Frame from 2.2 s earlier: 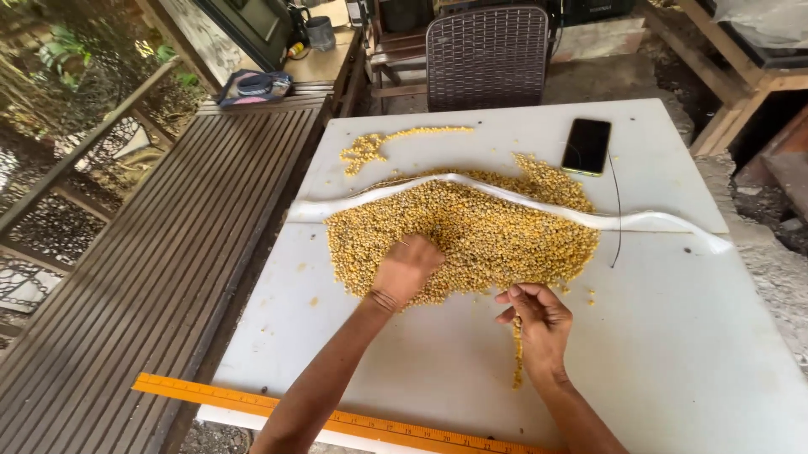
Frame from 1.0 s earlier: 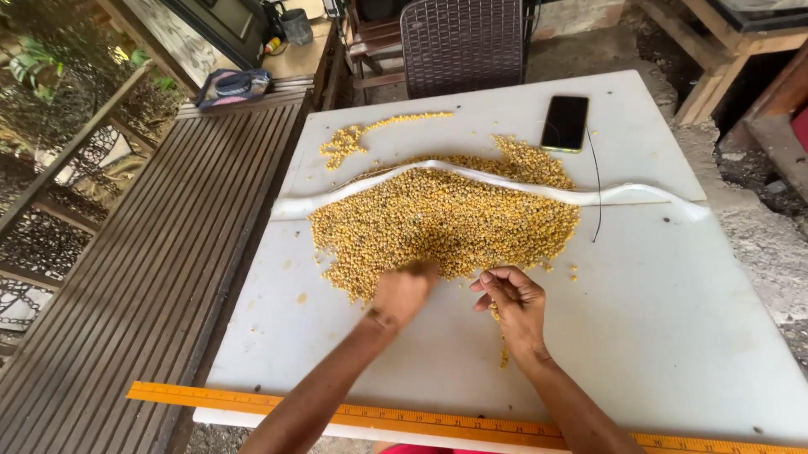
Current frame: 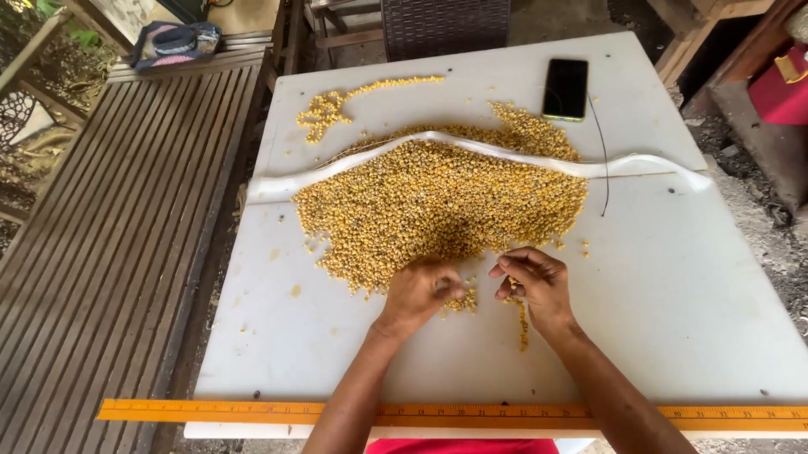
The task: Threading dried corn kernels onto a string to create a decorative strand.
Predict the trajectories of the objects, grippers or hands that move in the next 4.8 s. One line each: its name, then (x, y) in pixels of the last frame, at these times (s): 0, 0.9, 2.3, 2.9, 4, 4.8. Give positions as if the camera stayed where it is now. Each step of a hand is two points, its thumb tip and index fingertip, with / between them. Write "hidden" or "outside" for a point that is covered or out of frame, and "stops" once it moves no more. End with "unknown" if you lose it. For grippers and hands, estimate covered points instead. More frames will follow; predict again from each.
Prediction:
short strand of threaded yellow kernels: (520, 308) (507, 308) (487, 323) (493, 319) (486, 327) (489, 320)
left hand: (463, 284)/(461, 281) (438, 280)/(439, 279) (464, 281)/(460, 258) (441, 282)/(441, 279) (455, 275)/(451, 248) (458, 279)/(457, 265)
right hand: (500, 260)/(501, 260) (490, 273)/(488, 271) (469, 305)/(468, 306) (471, 291)/(472, 291) (464, 307)/(467, 307) (464, 296)/(468, 295)

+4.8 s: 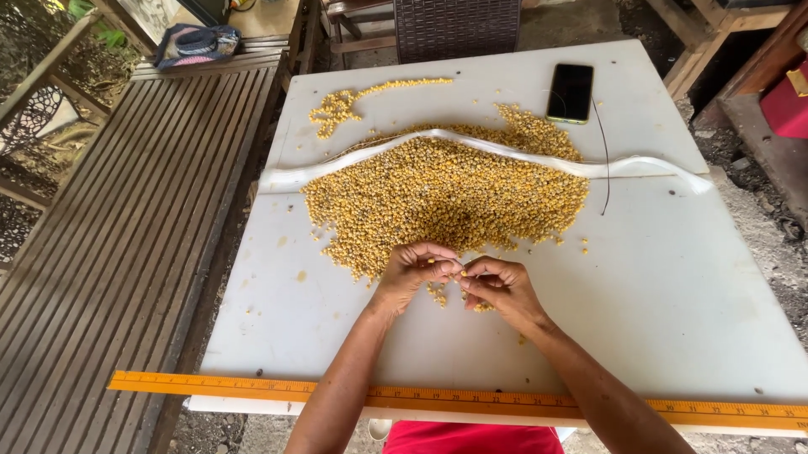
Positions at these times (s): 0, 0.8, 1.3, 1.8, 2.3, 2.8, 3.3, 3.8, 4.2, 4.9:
left hand: (455, 265)/(455, 253) (426, 249)/(436, 236) (425, 268)/(427, 267) (445, 261)/(442, 251) (453, 266)/(453, 250) (443, 280)/(444, 275) (447, 277)/(443, 277) (449, 260)/(448, 238) (451, 262)/(452, 242) (452, 304)/(448, 297)

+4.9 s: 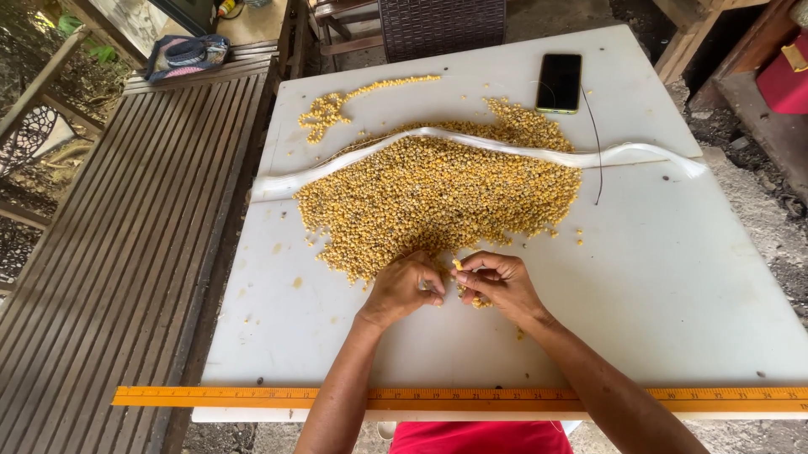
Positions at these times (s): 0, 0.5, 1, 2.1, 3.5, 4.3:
left hand: (447, 302)/(443, 295) (429, 269)/(432, 260) (441, 260)/(443, 248) (447, 257)/(448, 252) (433, 257)/(435, 259) (446, 260)/(446, 245)

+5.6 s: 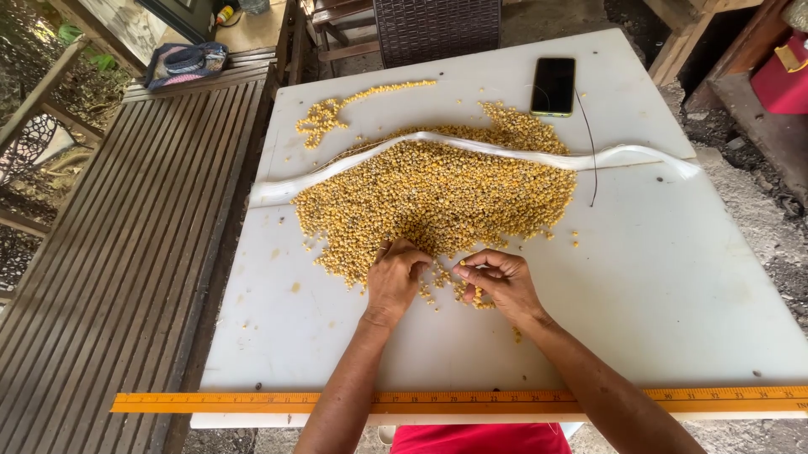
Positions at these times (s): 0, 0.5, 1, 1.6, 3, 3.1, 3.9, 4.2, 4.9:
left hand: (426, 265)/(429, 265) (433, 262)/(439, 260) (435, 248)/(437, 252) (441, 259)/(441, 242) (423, 285)/(426, 286) (423, 285)/(424, 287) (425, 263)/(425, 258) (436, 257)/(436, 244) (448, 263)/(447, 245)
right hand: (460, 272)/(461, 269) (460, 271)/(462, 269) (451, 285)/(453, 282) (453, 287)/(456, 287) (456, 277)/(459, 275) (457, 277)/(459, 276) (459, 273)/(460, 271) (451, 291)/(454, 288) (452, 285)/(455, 285)

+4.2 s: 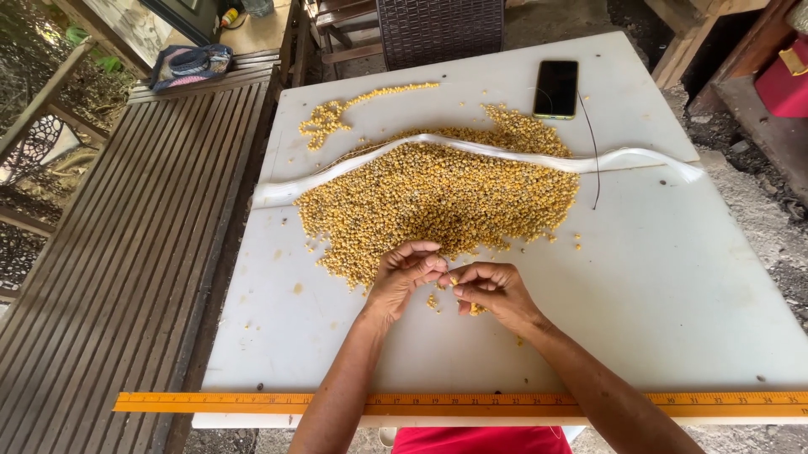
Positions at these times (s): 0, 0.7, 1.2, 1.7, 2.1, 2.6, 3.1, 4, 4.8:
short strand of threaded yellow kernels: (476, 309) (476, 308) (479, 304) (480, 302) (481, 301) (496, 297) (498, 297) (498, 297) (476, 305)
left hand: (438, 258)/(439, 246) (450, 265)/(450, 247) (429, 306)/(436, 299) (427, 287)/(425, 286) (419, 274)/(419, 271) (446, 280)/(448, 279) (460, 294)/(461, 291) (453, 290)/(450, 287) (436, 252)/(449, 256)
right hand: (453, 292)/(456, 290) (454, 287)/(457, 286) (457, 282)/(461, 281) (461, 279)/(464, 280) (463, 274)/(465, 275) (479, 256)/(481, 255) (479, 254)/(482, 255) (478, 259)/(480, 257) (452, 289)/(455, 285)

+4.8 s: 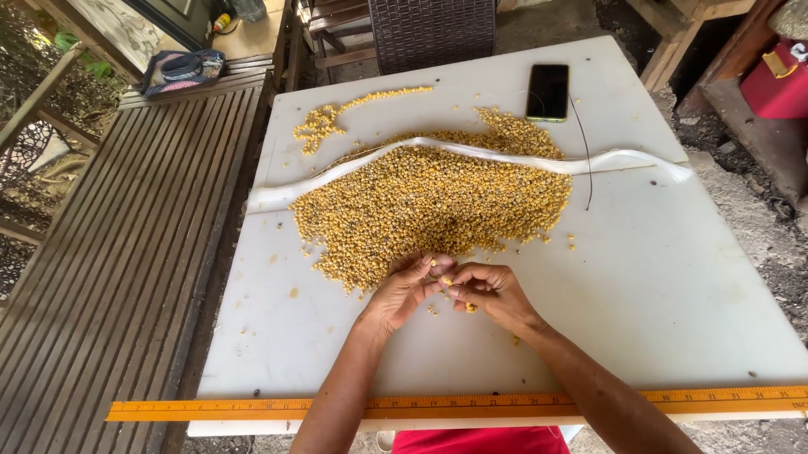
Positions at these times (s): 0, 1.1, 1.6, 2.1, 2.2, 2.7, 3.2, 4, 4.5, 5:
short strand of threaded yellow kernels: (472, 306) (476, 303) (478, 305) (495, 297) (496, 298) (496, 301) (472, 304) stops
left hand: (432, 254)/(445, 258) (443, 258)/(453, 256) (447, 263)/(448, 259) (463, 303)/(461, 301) (462, 304)/(457, 300) (456, 285)/(454, 286) (440, 259)/(437, 247) stops
right hand: (448, 291)/(451, 287) (452, 282)/(455, 278) (450, 284)/(447, 271) (485, 251)/(485, 255) (486, 250)/(486, 254) (473, 261)/(474, 263) (454, 288)/(455, 289) stops

